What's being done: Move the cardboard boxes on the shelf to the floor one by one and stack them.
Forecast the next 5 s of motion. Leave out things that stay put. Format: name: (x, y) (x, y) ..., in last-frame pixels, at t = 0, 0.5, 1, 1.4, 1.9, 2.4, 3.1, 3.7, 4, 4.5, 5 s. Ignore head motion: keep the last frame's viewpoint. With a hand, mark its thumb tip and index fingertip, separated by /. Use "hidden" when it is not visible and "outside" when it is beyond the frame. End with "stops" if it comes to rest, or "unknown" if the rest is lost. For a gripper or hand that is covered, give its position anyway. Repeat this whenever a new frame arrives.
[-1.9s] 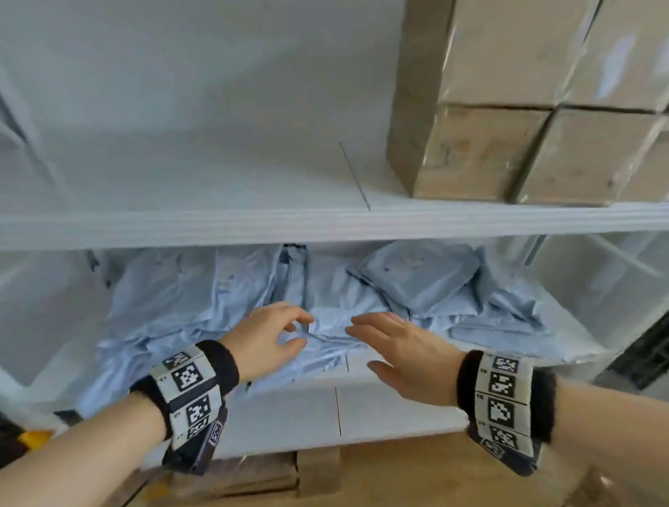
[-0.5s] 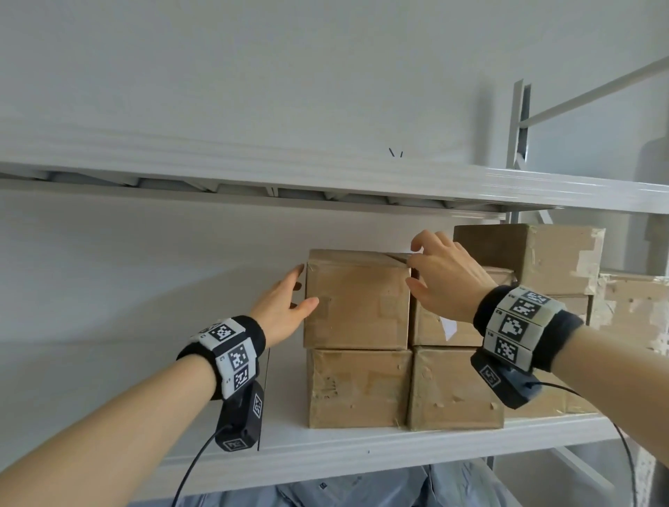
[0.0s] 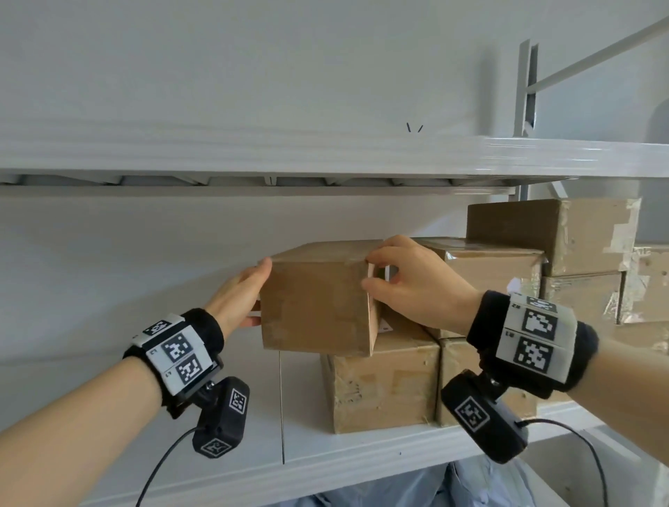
plain cardboard box: (320, 299) (319, 300) (314, 301) (266, 334) outside outside outside outside outside outside outside
left hand: (271, 256)/(274, 268) (284, 247)/(277, 265) (273, 268)/(270, 277) (200, 361)/(220, 341) outside outside outside outside outside outside outside
right hand: (361, 275)/(361, 259) (355, 253)/(363, 260) (343, 250)/(351, 272) (304, 313)/(324, 273) outside outside outside outside outside outside outside

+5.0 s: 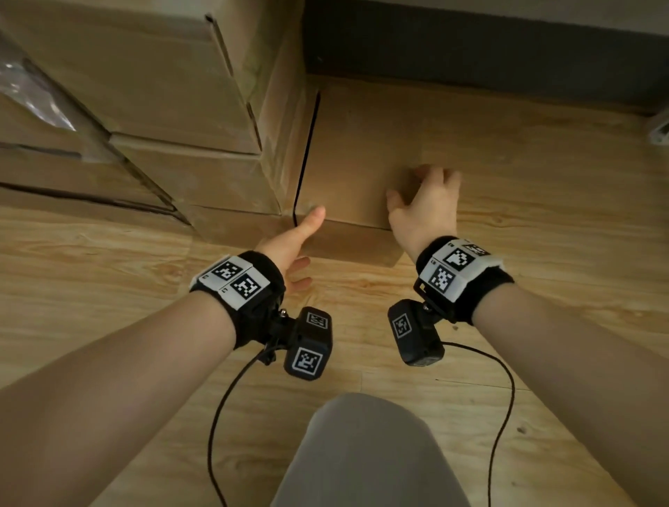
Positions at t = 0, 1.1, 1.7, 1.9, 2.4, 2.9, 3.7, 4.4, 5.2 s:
plain cardboard box: (358, 172) outside stops

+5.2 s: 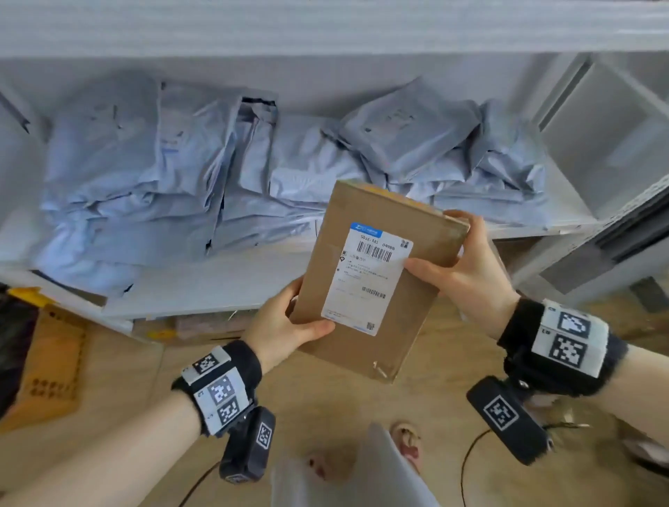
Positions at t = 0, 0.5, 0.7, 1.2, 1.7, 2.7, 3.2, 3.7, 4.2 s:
cardboard box with blue-white label and orange sticker: (378, 280) (368, 346) (364, 354) (353, 338) (353, 326) (348, 314) stops
left hand: (336, 325)/(320, 277) (346, 375)/(337, 346) (347, 378)/(339, 355) (340, 353)/(335, 340) (343, 339)/(335, 327) (334, 319)/(328, 321) (329, 319)/(320, 322) (333, 326)/(330, 330) (334, 307)/(336, 298)
right hand: (408, 264)/(441, 218) (388, 341)/(404, 319) (379, 350)/(393, 332) (364, 327)/(374, 311) (364, 321)/(367, 308) (362, 310)/(364, 302) (356, 316)/(360, 304) (358, 324)/(359, 312) (380, 317)/(367, 304)

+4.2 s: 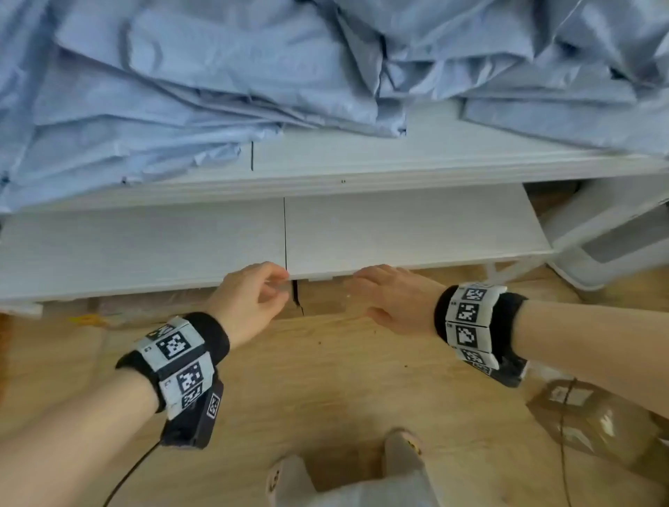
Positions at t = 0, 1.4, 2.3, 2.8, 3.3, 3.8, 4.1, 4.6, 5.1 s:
cardboard box with torn white patches and black-white label: hidden hidden hidden hidden hidden hidden hidden (447, 410) (401, 352)

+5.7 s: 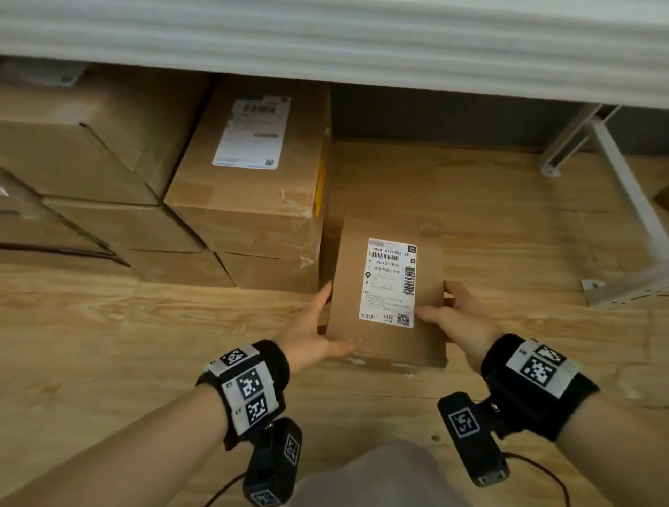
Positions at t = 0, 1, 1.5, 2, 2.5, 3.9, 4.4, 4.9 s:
cardboard box with torn white patches and black-white label: (388, 290) (373, 231) (377, 225) (427, 92) stops
left hand: (358, 349)/(337, 277) (351, 268)/(340, 272) (342, 266)/(329, 275) (324, 313)/(317, 305) unknown
right hand: (413, 310)/(430, 284) (404, 232)/(423, 206) (391, 237)/(412, 211) (428, 302)/(420, 267) unknown

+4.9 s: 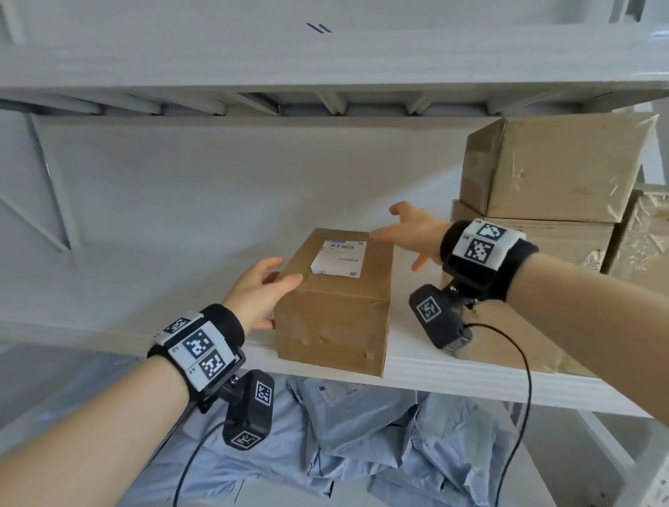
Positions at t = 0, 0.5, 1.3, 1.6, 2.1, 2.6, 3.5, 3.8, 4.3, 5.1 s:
cardboard box with torn blue-white label: (338, 301) (340, 297) (293, 412) outside outside outside outside outside outside outside
left hand: (301, 272)/(286, 254) (288, 314)/(285, 272) (248, 477)/(254, 409) outside outside outside outside outside outside outside
right hand: (370, 234)/(391, 209) (372, 241)/(391, 234) (329, 373)/(361, 315) outside/(366, 458) outside outside outside outside outside outside

